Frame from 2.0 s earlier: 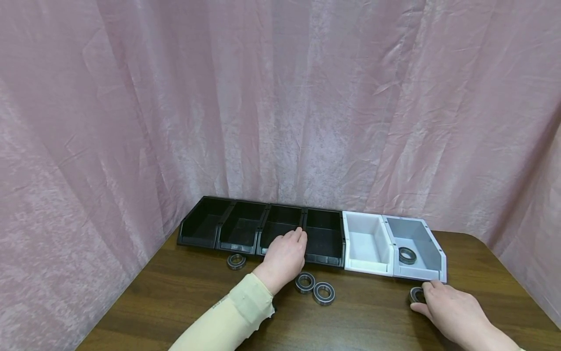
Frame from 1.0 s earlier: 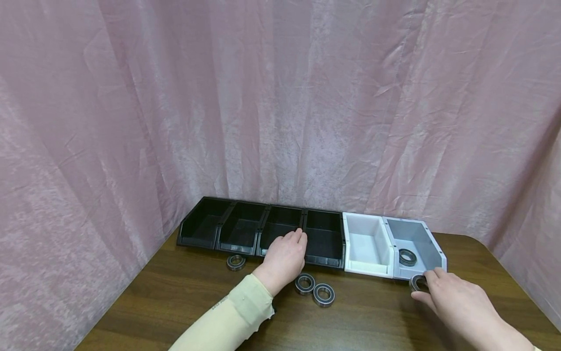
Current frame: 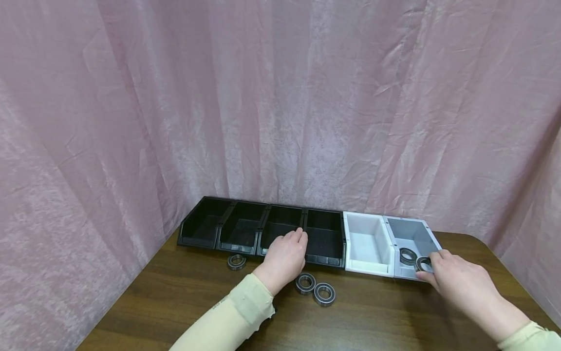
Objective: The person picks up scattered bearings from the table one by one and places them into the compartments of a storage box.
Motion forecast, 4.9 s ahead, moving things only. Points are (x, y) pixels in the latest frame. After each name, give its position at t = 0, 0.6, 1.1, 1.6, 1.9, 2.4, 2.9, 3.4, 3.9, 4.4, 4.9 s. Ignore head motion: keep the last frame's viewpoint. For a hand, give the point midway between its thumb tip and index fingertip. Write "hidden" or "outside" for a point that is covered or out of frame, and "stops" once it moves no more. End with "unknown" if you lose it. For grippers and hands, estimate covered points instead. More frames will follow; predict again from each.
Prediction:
metal ball bearing: (425, 265) (417, 254) (404, 245) (393, 239) (385, 236) (376, 232) (368, 231) (364, 234) (362, 238) (361, 240) (360, 243)
right hand: (424, 274) (415, 264) (403, 256) (392, 249) (383, 245) (374, 240) (366, 239) (361, 238) (359, 242) (357, 245) (356, 247)

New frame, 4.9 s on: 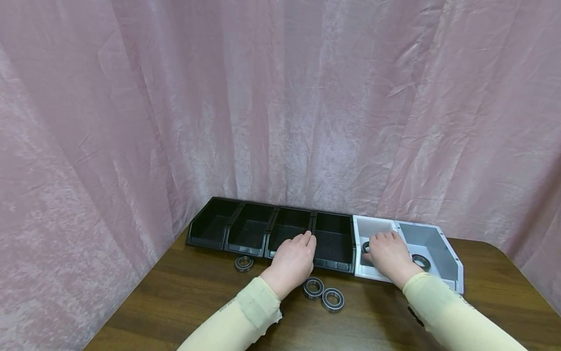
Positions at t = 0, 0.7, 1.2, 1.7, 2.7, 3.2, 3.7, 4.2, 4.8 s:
right hand: (366, 252) (367, 254) (367, 255) (366, 252) (366, 253) (365, 257) (357, 270) (341, 288) (331, 296)

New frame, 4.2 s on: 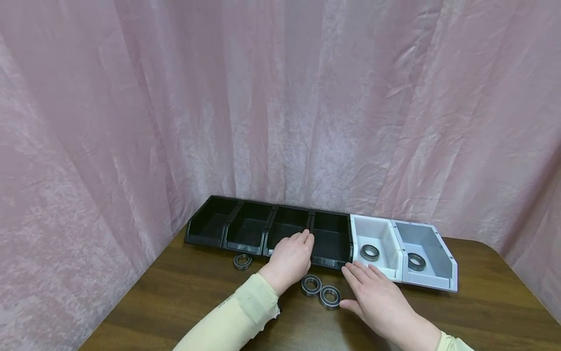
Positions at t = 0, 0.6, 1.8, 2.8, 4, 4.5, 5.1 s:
right hand: (338, 285) (329, 293) (328, 298) (326, 299) stops

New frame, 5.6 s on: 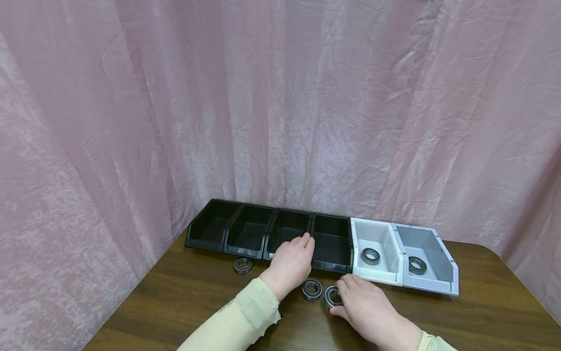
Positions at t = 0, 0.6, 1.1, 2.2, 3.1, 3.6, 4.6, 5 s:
metal ball bearing: (335, 296) (343, 282) (345, 275) (357, 257) (363, 248) (357, 239) (335, 239) (330, 240)
right hand: (332, 299) (339, 284) (341, 277) (354, 263) (361, 256) (356, 248) (334, 242) (329, 243)

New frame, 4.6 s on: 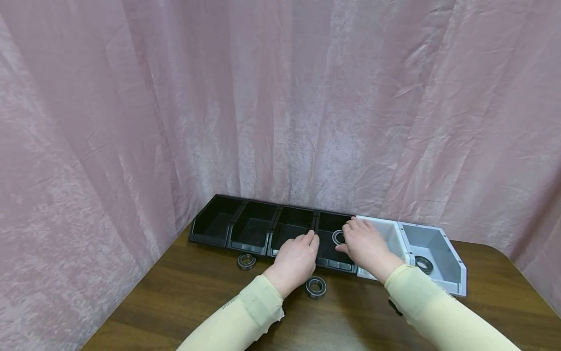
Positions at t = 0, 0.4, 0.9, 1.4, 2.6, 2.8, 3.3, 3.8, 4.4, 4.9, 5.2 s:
metal ball bearing: (340, 237) (335, 239) (334, 244) stops
right hand: (339, 240) (334, 241) (332, 246) (331, 246) (331, 252) (329, 245) (334, 242) (350, 245) (358, 261) (357, 267) (357, 270)

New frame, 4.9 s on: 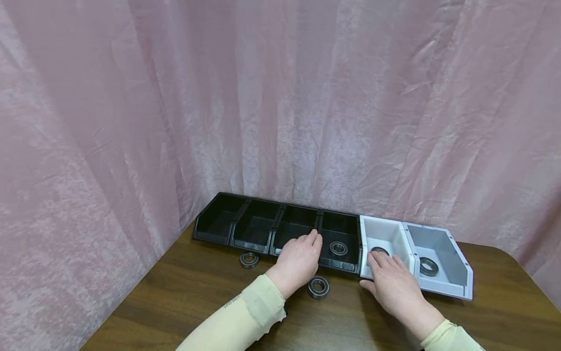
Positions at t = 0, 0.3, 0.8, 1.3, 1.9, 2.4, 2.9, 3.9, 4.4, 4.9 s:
left hand: (316, 246) (316, 245) (316, 245) (316, 245) (316, 245) (316, 245) (317, 245) (314, 249) (315, 266) (320, 279)
right hand: (360, 268) (360, 270) (361, 272) (361, 272) (356, 258) stops

